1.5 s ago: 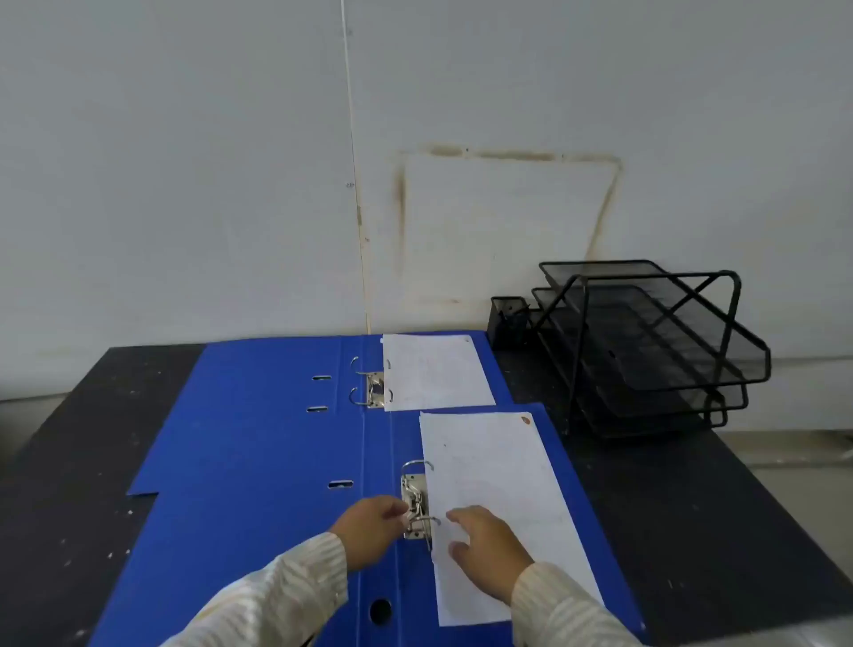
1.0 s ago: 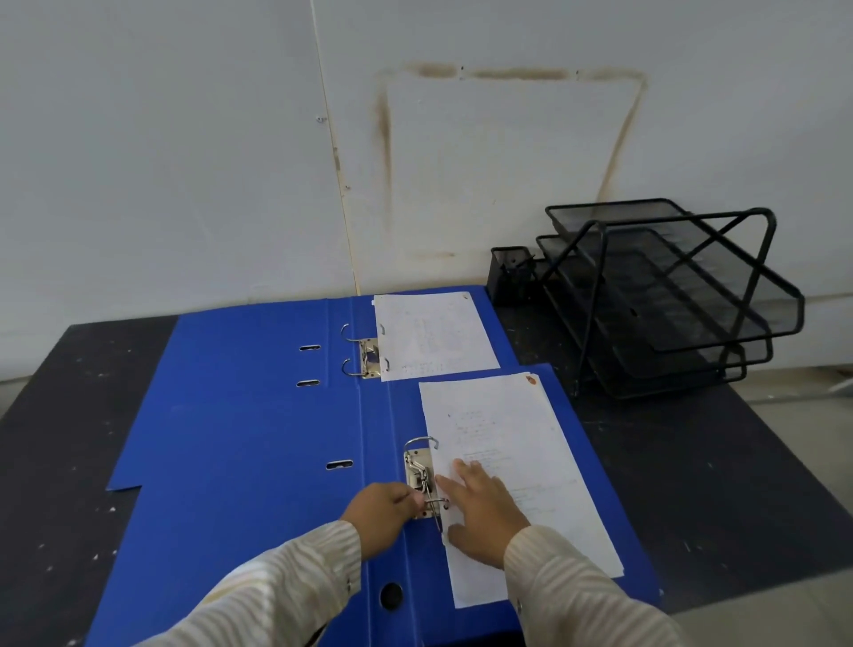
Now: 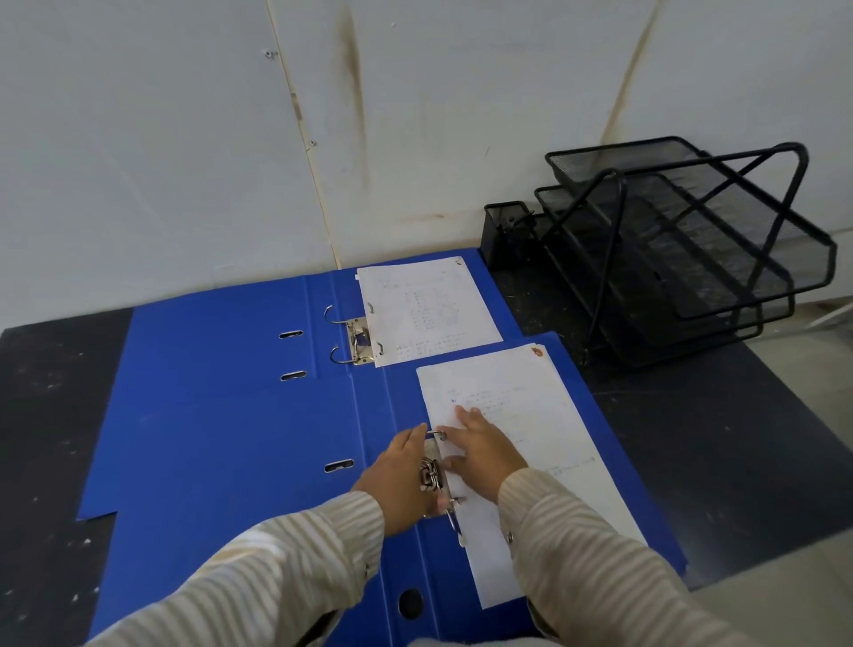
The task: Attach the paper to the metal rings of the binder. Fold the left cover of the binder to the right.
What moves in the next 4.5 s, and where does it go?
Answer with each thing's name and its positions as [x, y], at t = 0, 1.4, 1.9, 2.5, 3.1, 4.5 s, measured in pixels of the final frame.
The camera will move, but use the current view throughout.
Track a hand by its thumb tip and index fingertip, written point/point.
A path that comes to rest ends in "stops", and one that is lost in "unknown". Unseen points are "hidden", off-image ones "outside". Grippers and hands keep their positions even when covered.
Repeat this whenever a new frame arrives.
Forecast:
blue lever arch binder: [392, 504] [392, 504] [392, 504] [392, 504] [392, 504] [489, 469]
left hand: [445, 496]/[426, 419] [445, 492]/[432, 428] [456, 486]/[425, 416] [335, 555]/[293, 503] [185, 607]/[112, 582] [478, 484]/[477, 420]
right hand: [442, 455]/[438, 421] [469, 502]/[455, 447] [477, 516]/[463, 474] [382, 569]/[365, 515] [307, 610]/[323, 534] [563, 470]/[532, 388]

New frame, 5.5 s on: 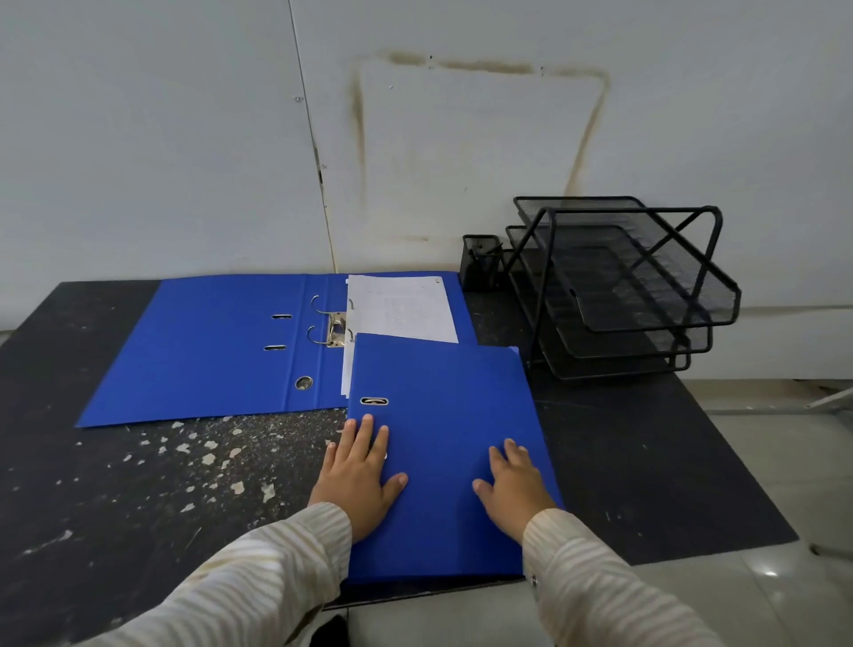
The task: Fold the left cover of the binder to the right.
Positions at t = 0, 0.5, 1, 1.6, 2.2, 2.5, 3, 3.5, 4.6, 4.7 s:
left hand: [405, 467]/[381, 419] [366, 397]/[353, 370] [375, 376]/[360, 361] [373, 374]/[353, 357] [364, 399]/[345, 387] [364, 398]/[345, 387] [362, 401]/[345, 388] [376, 396]/[362, 391] [385, 399]/[355, 385] [383, 399]/[354, 394]
right hand: [476, 473]/[494, 441] [382, 433]/[390, 399] [376, 418]/[385, 383] [387, 446]/[392, 401] [386, 470]/[393, 421] [391, 459]/[395, 425] [384, 432]/[388, 388] [384, 432]/[391, 391] stops

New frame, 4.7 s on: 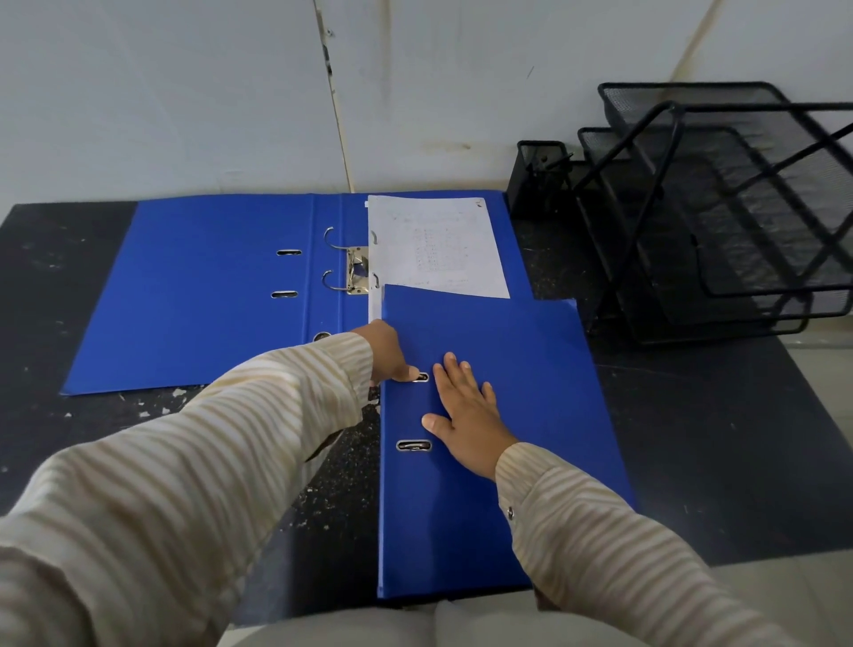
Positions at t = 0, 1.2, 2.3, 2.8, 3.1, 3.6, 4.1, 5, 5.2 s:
left hand: [422, 370]/[386, 359] [417, 413]/[374, 373] [428, 441]/[389, 400] [426, 437]/[375, 393] [425, 438]/[373, 387] [427, 439]/[409, 354] [422, 440]/[415, 355] [439, 438]/[410, 415] [426, 434]/[428, 423]
right hand: [426, 411]/[436, 359] [435, 440]/[435, 392] [443, 450]/[433, 392] [443, 451]/[433, 393] [443, 450]/[433, 392] [441, 449]/[433, 391] [441, 450]/[433, 392] [432, 453]/[460, 407] [428, 449]/[463, 405]

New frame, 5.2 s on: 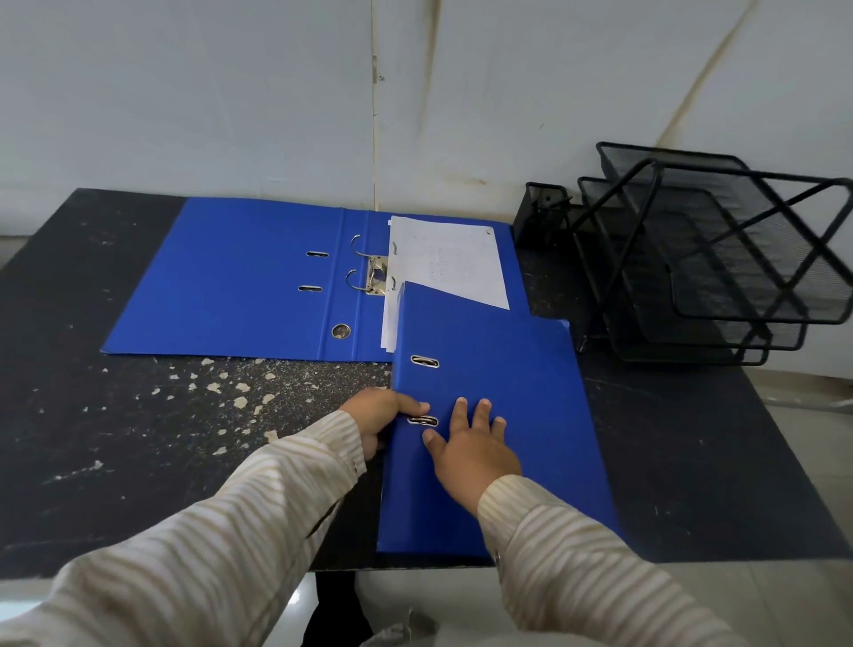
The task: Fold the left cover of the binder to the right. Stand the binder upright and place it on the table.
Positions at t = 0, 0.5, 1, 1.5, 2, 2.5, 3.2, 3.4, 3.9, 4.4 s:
blue lever arch binder: [490, 418] [499, 395] [467, 325] [483, 367] [456, 346] [427, 325] [227, 179] [148, 159] outside outside
left hand: [429, 415]/[430, 408] [436, 400]/[423, 367] [395, 406]/[401, 321] [373, 481]/[407, 397] [369, 479]/[403, 399] [345, 476]/[376, 401] [180, 334]/[180, 267] [135, 308]/[120, 244] outside outside
right hand: [430, 428]/[463, 395] [430, 417]/[475, 374] [344, 404]/[463, 334] [345, 464]/[424, 399] [338, 436]/[406, 379] [320, 414]/[398, 366] [128, 309]/[195, 243] [75, 289]/[113, 231] outside outside

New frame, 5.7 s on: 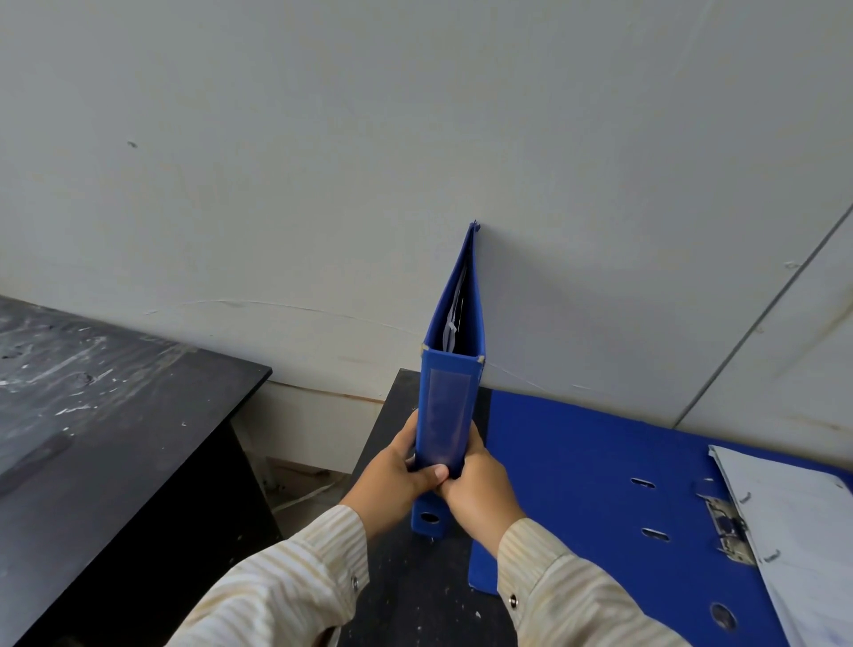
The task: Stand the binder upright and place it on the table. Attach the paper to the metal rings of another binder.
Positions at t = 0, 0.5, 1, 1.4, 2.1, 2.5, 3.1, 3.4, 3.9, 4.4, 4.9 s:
blue lever arch binder: [453, 374] [452, 373] [450, 371] [431, 384] stops
left hand: [444, 470]/[430, 409] [443, 478]/[430, 413] [438, 485]/[400, 427] [452, 505]/[458, 502] [672, 567]/[673, 557] [735, 590]/[701, 563] [736, 532]/[751, 537] [756, 535]/[758, 555] [758, 546]/[727, 474] [765, 548]/[745, 488] [748, 542]/[732, 477]
right hand: [434, 469]/[441, 414] [434, 474]/[440, 416] [431, 484]/[450, 423] [451, 499]/[480, 439] [691, 573]/[689, 525] [812, 614]/[796, 573] [781, 573]/[752, 583] [760, 578]/[743, 582] [755, 539]/[743, 492] [753, 544]/[736, 495] [784, 578]/[755, 528]

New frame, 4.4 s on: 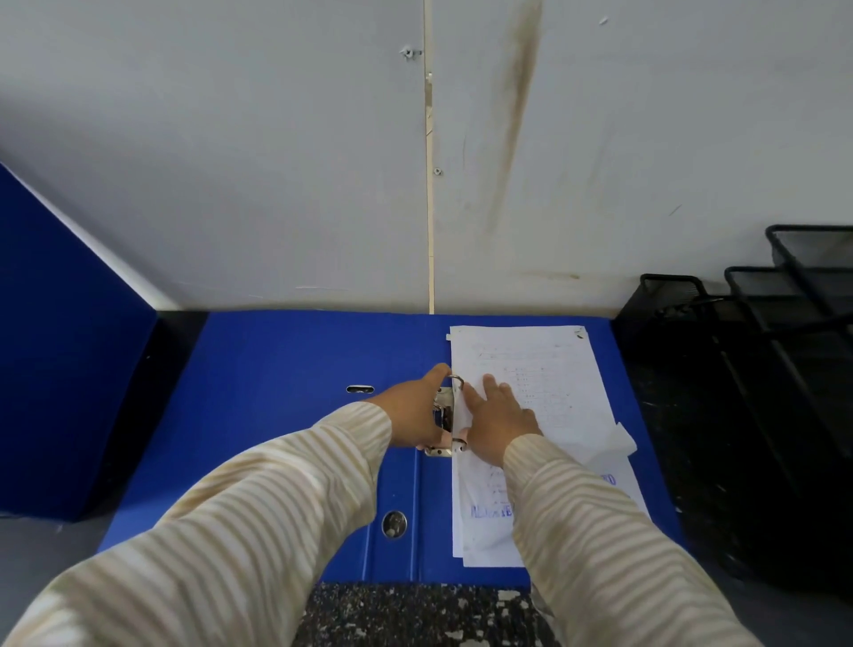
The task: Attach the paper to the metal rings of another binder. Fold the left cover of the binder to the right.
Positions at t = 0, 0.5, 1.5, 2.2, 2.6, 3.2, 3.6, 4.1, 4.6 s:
left hand: [448, 441]/[453, 373] [440, 435]/[445, 362] [451, 439]/[450, 369] [449, 436]/[447, 373] [447, 438]/[448, 376] [403, 518]/[382, 444] [287, 557]/[261, 490] [192, 549]/[131, 508] [145, 525]/[131, 531]
right hand: [467, 428]/[466, 376] [483, 461]/[470, 412] [470, 396]/[463, 387] [458, 449]/[457, 406] [459, 447]/[459, 404] [427, 523]/[461, 465] [350, 557]/[373, 491] [305, 541]/[344, 478] [309, 540]/[347, 477]

